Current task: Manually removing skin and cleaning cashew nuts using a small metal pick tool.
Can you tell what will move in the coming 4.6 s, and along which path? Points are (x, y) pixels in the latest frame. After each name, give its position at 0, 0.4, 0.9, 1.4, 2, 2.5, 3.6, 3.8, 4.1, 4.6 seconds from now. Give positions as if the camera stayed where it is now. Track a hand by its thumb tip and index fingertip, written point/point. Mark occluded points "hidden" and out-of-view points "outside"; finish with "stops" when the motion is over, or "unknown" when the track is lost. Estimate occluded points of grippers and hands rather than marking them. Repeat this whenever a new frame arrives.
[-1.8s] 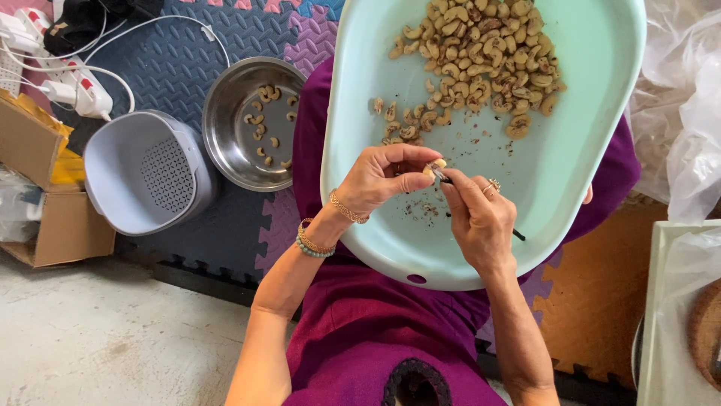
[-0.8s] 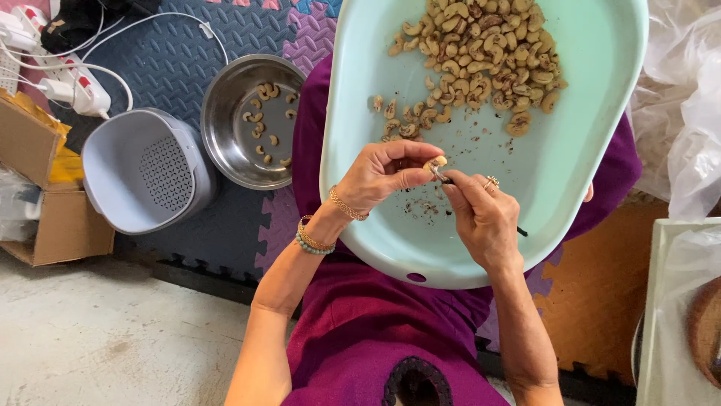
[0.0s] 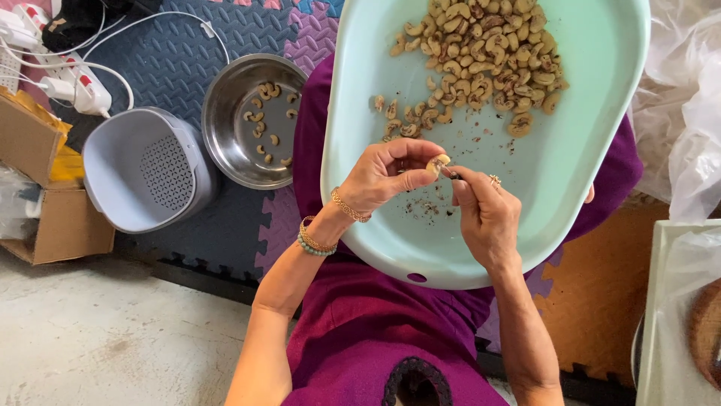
pale cashew nut: (437, 162) (436, 162) (432, 159) (428, 158) (418, 150) (419, 149) (426, 155) stops
left hand: (433, 178)/(438, 151) (437, 179)/(439, 151) (432, 178)/(429, 150) (429, 174)/(421, 154) (421, 166)/(412, 149) (421, 162)/(412, 148) (428, 173)/(418, 155) (426, 173)/(417, 155) (427, 174)/(417, 157) (429, 171)/(420, 149)
right hand: (462, 179)/(447, 172) (458, 183)/(447, 171) (449, 185)/(443, 173) (446, 181)/(443, 169) (435, 171)/(434, 162) (435, 169)/(435, 158) (443, 179)/(439, 168) stops

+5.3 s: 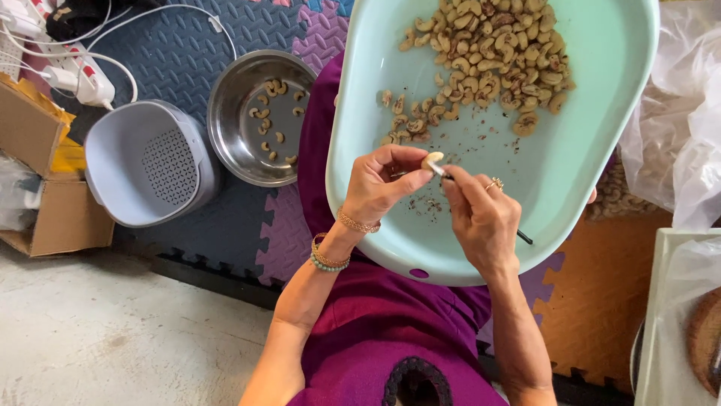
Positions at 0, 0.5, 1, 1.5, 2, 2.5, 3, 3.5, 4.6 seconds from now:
pale cashew nut: (431, 159) (431, 161) (434, 169) (448, 177) (442, 176) (436, 175) (429, 172) stops
left hand: (433, 175)/(426, 155) (429, 179)/(422, 160) (423, 174)/(429, 154) (439, 181)/(443, 168) (436, 182)/(438, 167) (430, 190)/(432, 152) (426, 189)/(422, 143) (425, 188)/(416, 138) (428, 189)/(431, 158)
right hand: (450, 180)/(446, 172) (450, 184)/(445, 175) (454, 174)/(456, 162) (448, 180)/(456, 172) (443, 182)/(453, 173) (463, 189)/(459, 172) (448, 193)/(442, 186) (445, 188)/(442, 180) (448, 194)/(439, 188)

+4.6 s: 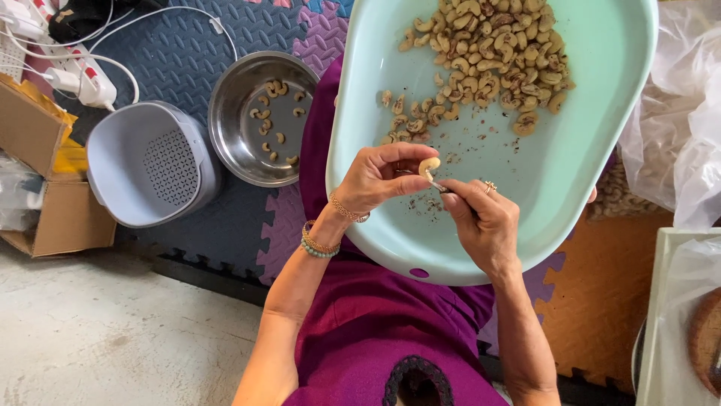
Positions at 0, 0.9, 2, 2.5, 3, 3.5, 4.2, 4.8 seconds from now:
pale cashew nut: (428, 166) (431, 177) (429, 173) (425, 177) (440, 178) (435, 168) (436, 167) (440, 182)
left hand: (429, 187)/(432, 157) (431, 195)/(435, 166) (432, 194)/(433, 165) (428, 195)/(429, 168) (433, 174)/(437, 166) (432, 178)/(438, 161) (436, 175)/(441, 159) (437, 200)/(446, 171)
right hand: (448, 193)/(439, 187) (449, 192)/(440, 185) (447, 191)/(443, 183) (459, 178)/(460, 168) (439, 186)/(445, 184) (457, 182)/(448, 175) (451, 183)/(451, 173) (448, 181)/(451, 178)

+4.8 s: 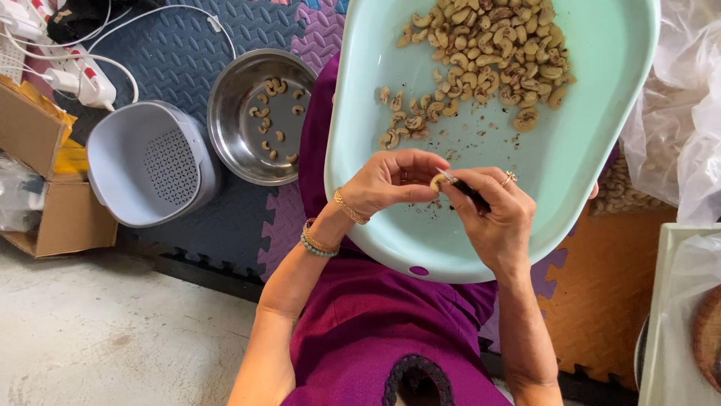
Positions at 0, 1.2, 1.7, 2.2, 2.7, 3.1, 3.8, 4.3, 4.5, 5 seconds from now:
pale cashew nut: (438, 180) (434, 169) stops
left hand: (435, 198)/(444, 169) (431, 187)/(436, 160) (428, 190)/(434, 161) (425, 184)/(434, 154) (427, 183)/(432, 152) (426, 186)/(433, 158) (427, 173)/(441, 152) (426, 174)/(441, 153) (425, 179)/(437, 153) (428, 186)/(438, 159)
right hand: (447, 179)/(450, 176) (447, 192)/(439, 185) (448, 188)/(442, 180) (450, 190)/(438, 183) (448, 188)/(439, 178) (448, 185)/(441, 176) (464, 181)/(449, 176) (460, 183)/(447, 177) (455, 182)/(442, 177) (459, 187)/(440, 190)

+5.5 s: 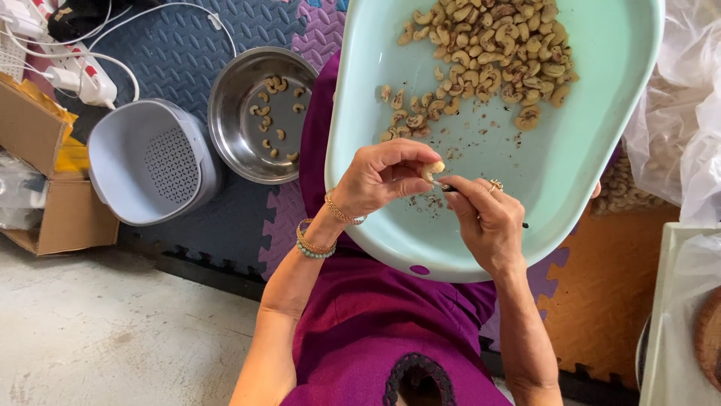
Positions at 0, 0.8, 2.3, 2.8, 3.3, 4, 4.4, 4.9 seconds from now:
pale cashew nut: (433, 169) (431, 172) (442, 164) stops
left hand: (430, 185)/(438, 159) (430, 188)/(435, 163) (438, 180)/(443, 152) (438, 179)/(448, 155) (431, 172)/(446, 148) (437, 175)/(446, 149) stops
right hand: (453, 190)/(443, 183) (448, 194)/(440, 187) (460, 183)/(452, 172) (458, 187)/(449, 179) (466, 183)/(455, 173) (461, 181)/(453, 172) (467, 184)/(460, 172) (463, 180)/(453, 176)

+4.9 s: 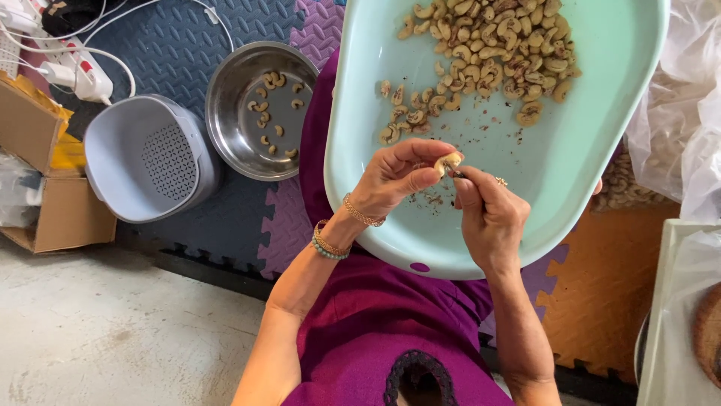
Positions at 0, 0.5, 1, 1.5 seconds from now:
left hand: (440, 175)/(449, 150) (439, 171)/(449, 143) (441, 172)/(445, 144) (425, 148)/(443, 141)

